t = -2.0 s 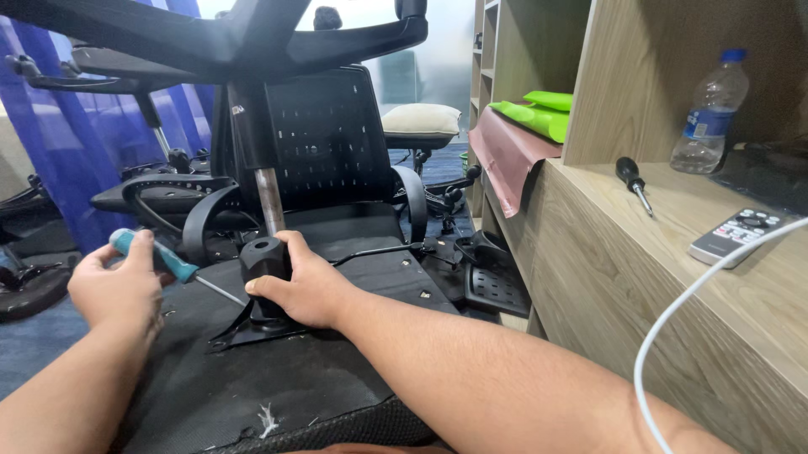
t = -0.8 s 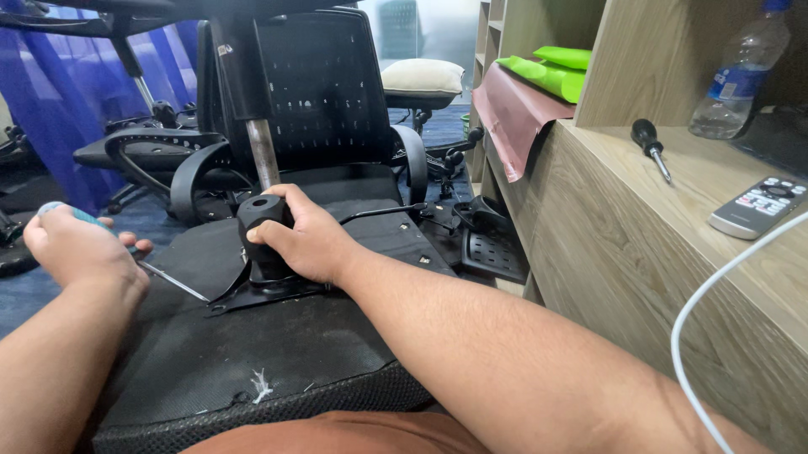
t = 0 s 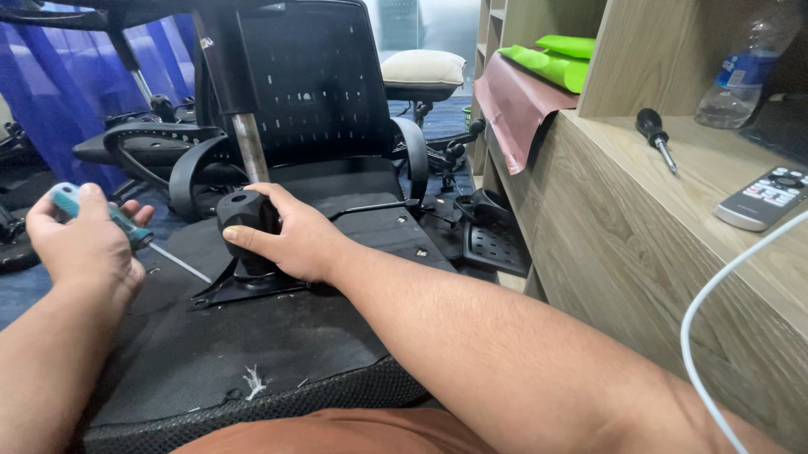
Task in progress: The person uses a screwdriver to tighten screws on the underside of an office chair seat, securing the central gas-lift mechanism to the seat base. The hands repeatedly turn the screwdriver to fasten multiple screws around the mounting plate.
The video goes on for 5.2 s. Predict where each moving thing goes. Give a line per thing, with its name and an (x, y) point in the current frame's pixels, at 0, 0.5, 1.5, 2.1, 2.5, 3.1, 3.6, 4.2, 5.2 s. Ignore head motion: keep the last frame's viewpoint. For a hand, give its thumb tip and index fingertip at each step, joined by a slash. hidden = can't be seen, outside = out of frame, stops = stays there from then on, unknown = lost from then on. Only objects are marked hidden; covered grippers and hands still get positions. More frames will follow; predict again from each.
teal and grey screwdriver: (124, 227) (133, 221) (148, 154) (331, 154) (349, 159) (346, 159) (353, 156) (359, 156) (334, 162)
left hand: (88, 190)/(63, 192) (110, 185)/(93, 174) (179, 147)/(152, 112) (214, 206)/(198, 180) (229, 266)/(236, 260) (236, 260)/(244, 255) (234, 258)/(229, 260) (230, 259)/(227, 267) (162, 267)/(162, 304)
right hand: (230, 236)/(243, 195) (231, 235)/(247, 192) (224, 233)/(244, 156) (317, 141)/(315, 160) (336, 144)/(344, 155) (335, 142)/(343, 157) (342, 140)/(342, 155) (356, 136)/(349, 155) (312, 162)/(326, 154)

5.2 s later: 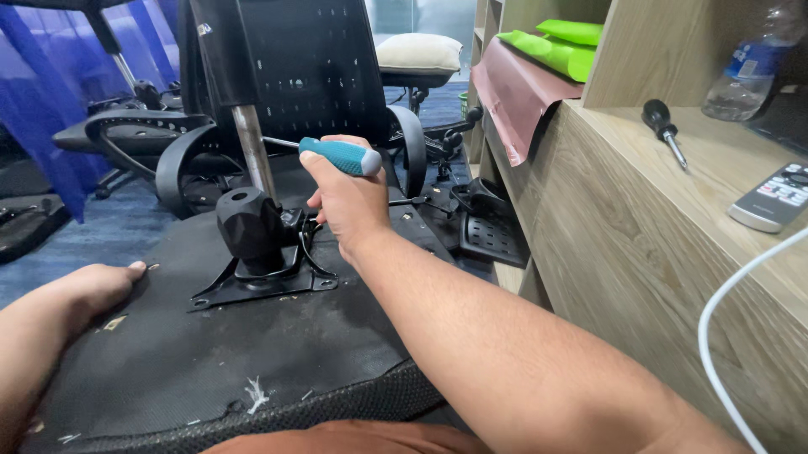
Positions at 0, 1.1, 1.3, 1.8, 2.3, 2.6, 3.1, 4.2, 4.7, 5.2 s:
teal and grey screwdriver: (328, 153) (212, 140) (131, 156) (153, 182) (152, 151) (165, 139) (208, 152) (205, 158) (196, 168) (198, 169)
small metal screw: hidden hidden hidden hidden hidden hidden hidden (217, 245) (148, 264) (169, 261)
left hand: (145, 262)/(148, 301) (146, 300)/(149, 314) (151, 309)/(153, 321) (150, 288)/(151, 292) (135, 363)/(150, 326) (175, 339)/(185, 295) (249, 244)/(250, 243) (209, 246)/(211, 243) (137, 263)/(132, 248) (158, 258)/(156, 225)
right hand: (304, 153)/(319, 144) (199, 135)/(212, 145) (118, 165)/(139, 162) (136, 196)/(150, 185) (136, 170)/(145, 143) (150, 159)/(162, 136) (182, 163)/(203, 149) (185, 176)/(201, 168) (183, 190)/(198, 170) (183, 191)/(197, 168)

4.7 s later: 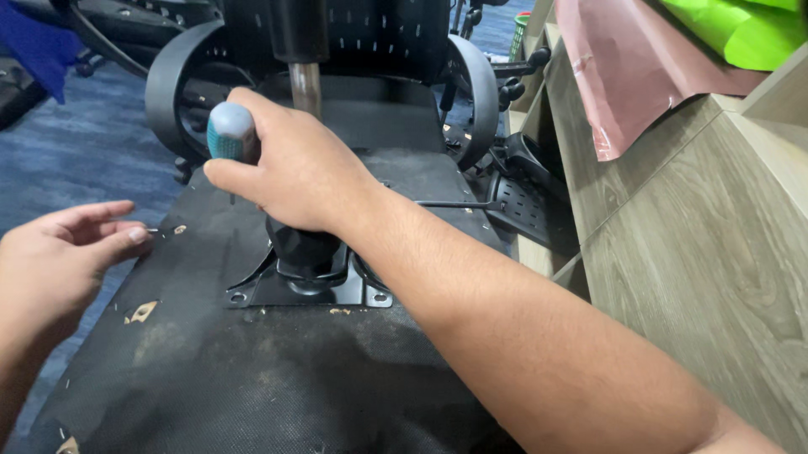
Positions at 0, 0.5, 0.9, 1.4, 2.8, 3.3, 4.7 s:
teal and grey screwdriver: (230, 141) (232, 142) (202, 152) (126, 113) (180, 119) (182, 127) (142, 119)
small metal screw: (153, 231) (178, 227) (180, 228) (178, 225) (179, 220) (178, 221) (186, 217)
left hand: (139, 231)/(130, 207) (165, 224)/(160, 178) (170, 224)/(175, 180) (165, 225)/(173, 183) (177, 227)/(144, 170) (178, 228)/(159, 181) (186, 228)/(192, 219)
right hand: (212, 175)/(231, 142) (212, 175)/(229, 139) (194, 188)/(195, 129) (107, 128)/(115, 46) (172, 112)/(183, 50) (172, 115)/(185, 53) (101, 91)/(105, 52)

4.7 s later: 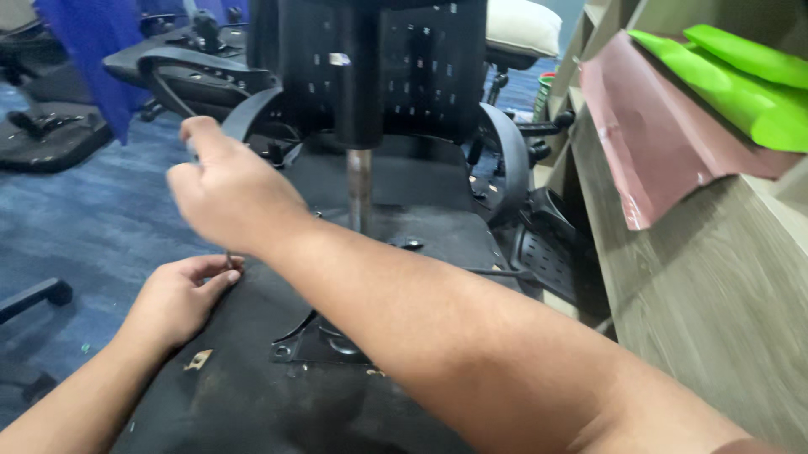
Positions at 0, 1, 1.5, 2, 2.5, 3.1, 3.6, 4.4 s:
teal and grey screwdriver: (212, 189) (193, 207) (197, 200) (207, 197) (209, 195) (207, 197) (213, 195) (218, 197)
right hand: (183, 168)/(189, 133) (150, 165)/(145, 139) (158, 164)/(156, 136) (174, 148)/(176, 128) (171, 154)/(170, 110) (173, 151)/(165, 111) (184, 153)/(184, 121) (182, 144)/(182, 117)

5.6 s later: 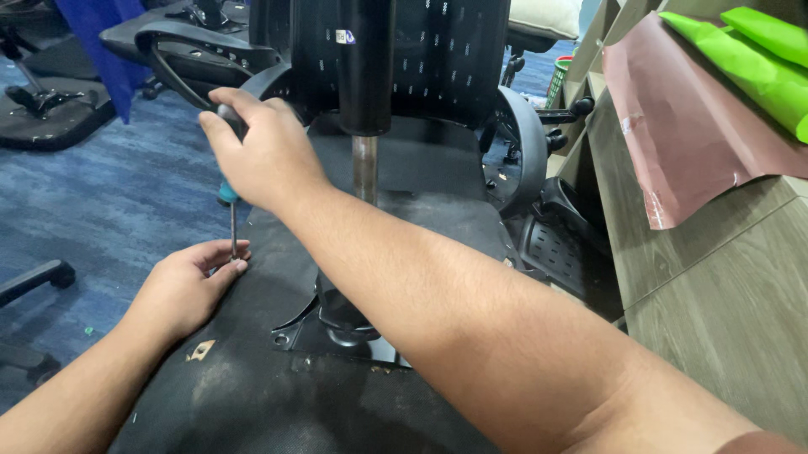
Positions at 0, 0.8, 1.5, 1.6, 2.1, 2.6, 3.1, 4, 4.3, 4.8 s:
teal and grey screwdriver: (229, 184) (220, 184) (221, 181) (220, 182) (219, 182) (219, 184) (222, 188) (221, 191) (215, 147) (213, 134)
left hand: (242, 267)/(244, 251) (242, 266)/(232, 262) (239, 264)/(244, 258) (241, 265)/(246, 260) (244, 262)/(248, 257) (245, 265)/(248, 259) (243, 266)/(250, 261) (196, 227)/(185, 201) (227, 183)/(210, 173) (265, 180)/(247, 190)
right hand: (202, 118)/(213, 91) (187, 131)/(192, 99) (214, 120)/(208, 93) (192, 124)/(188, 91) (189, 137)/(193, 107) (200, 121)/(202, 97) (203, 126)/(197, 96) (205, 131)/(202, 87) (203, 156)/(198, 112) (201, 133)/(183, 108)

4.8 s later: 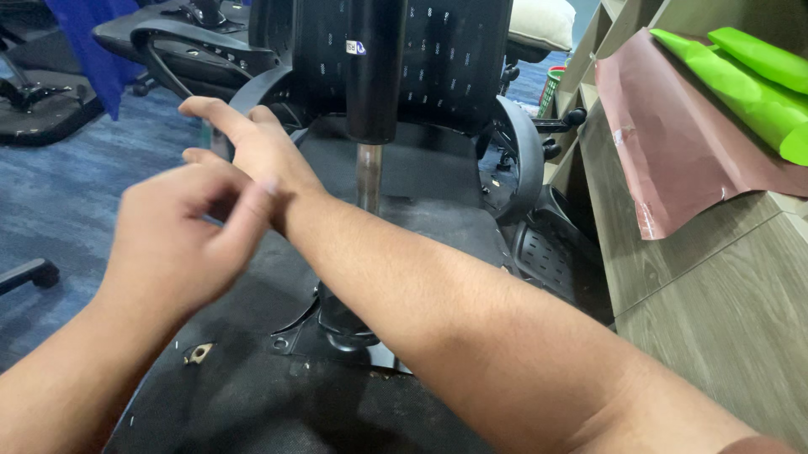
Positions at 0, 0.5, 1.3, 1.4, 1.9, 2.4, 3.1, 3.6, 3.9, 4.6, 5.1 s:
teal and grey screwdriver: (212, 141) (215, 190) (219, 192) (216, 193) (209, 195) (207, 195) (209, 187) (211, 190) stops
left hand: (267, 189)/(248, 199) (221, 151)/(183, 125) (223, 150)/(184, 117) (226, 146)/(184, 117) (212, 147)/(178, 115) (209, 144)/(166, 99) (200, 151)/(122, 60) (204, 152)/(139, 70) (219, 160)/(159, 89) (220, 158)/(157, 83) (209, 152)/(161, 93)
right hand: (200, 140)/(182, 115) (207, 186)/(181, 96) (204, 180)/(192, 99) (198, 182)/(185, 99) (205, 180)/(174, 90) (198, 176)/(174, 94) (193, 176)/(186, 101) (194, 176)/(184, 98) (203, 184)/(181, 95) (202, 181)/(185, 94) (193, 180)/(180, 97)

